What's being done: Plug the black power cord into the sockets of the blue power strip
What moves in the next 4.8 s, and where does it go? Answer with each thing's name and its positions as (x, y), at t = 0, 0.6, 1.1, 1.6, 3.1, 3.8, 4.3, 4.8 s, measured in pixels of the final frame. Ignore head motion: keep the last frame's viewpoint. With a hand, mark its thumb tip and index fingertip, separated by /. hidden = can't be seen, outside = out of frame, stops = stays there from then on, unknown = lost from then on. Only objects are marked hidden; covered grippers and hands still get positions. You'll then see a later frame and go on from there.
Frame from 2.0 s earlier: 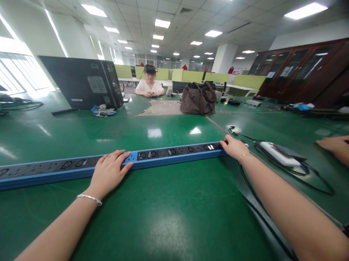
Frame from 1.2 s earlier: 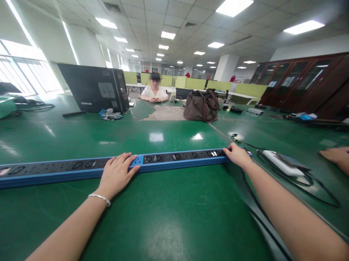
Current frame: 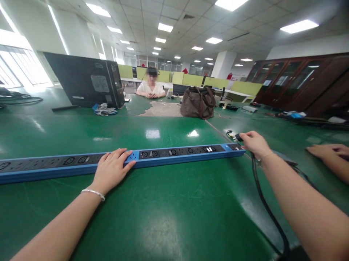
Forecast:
black power cord with plug: hidden (203, 147) (203, 146) (202, 148) (202, 147) (197, 148) (165, 149) (164, 151)

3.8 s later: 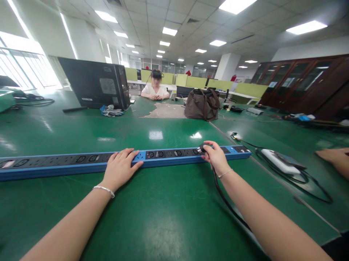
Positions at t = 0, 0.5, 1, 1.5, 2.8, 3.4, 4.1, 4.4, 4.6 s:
black power cord with plug: (203, 149) (173, 150) stops
right hand: (201, 144)/(201, 142) (173, 149)/(171, 147) (169, 148)/(169, 147) (170, 148)/(168, 148) (169, 151)/(168, 151) stops

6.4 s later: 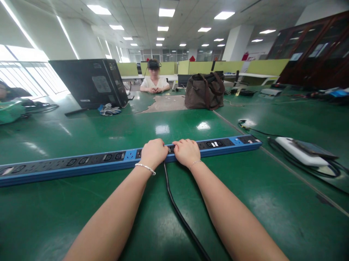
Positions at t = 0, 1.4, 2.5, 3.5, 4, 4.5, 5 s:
black power cord with plug: (166, 151) (126, 152) (128, 153) (131, 153) (130, 153) (112, 139) (89, 141)
left hand: (164, 147)/(163, 149) (127, 147)/(125, 147) (134, 150)/(130, 151) (134, 150)/(130, 150) (132, 150)/(130, 151) (114, 136)/(111, 138) (91, 137)/(88, 139)

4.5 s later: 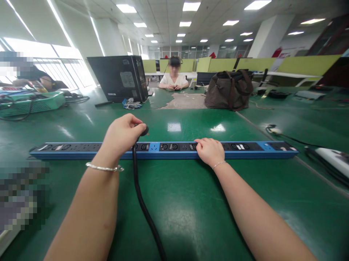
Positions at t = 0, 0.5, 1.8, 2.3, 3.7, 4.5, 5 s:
black power cord with plug: (143, 130) (124, 130) (119, 143) (122, 145) (124, 146) (100, 126) (107, 129)
left hand: (146, 128)/(142, 129) (126, 126)/(122, 128) (125, 142)/(122, 142) (127, 144)/(124, 144) (127, 143)/(124, 145) (98, 122)/(97, 124) (108, 128)/(109, 128)

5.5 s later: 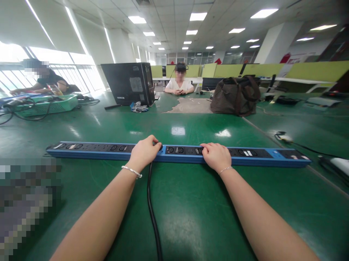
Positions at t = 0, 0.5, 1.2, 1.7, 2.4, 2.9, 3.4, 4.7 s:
black power cord with plug: (158, 146) (158, 145) (160, 147) (159, 146) (159, 147) (156, 135) (170, 144) (193, 148)
left hand: (160, 144)/(157, 145) (161, 145)/(158, 145) (164, 147)/(160, 146) (163, 147)/(160, 146) (163, 147)/(160, 146) (158, 132)/(154, 132) (173, 141)/(170, 139) (171, 157)/(166, 145)
right hand: (206, 148)/(201, 146) (205, 149)/(201, 146) (206, 148)/(201, 146) (205, 148)/(201, 146) (206, 149)/(201, 146) (205, 149)/(201, 147) (172, 155)/(175, 140) (196, 144)/(192, 144)

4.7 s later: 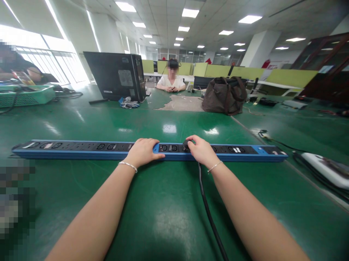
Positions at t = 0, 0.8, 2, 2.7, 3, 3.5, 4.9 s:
right hand: (190, 142)/(186, 141) (186, 144)/(184, 142) (184, 147)/(183, 146) stops

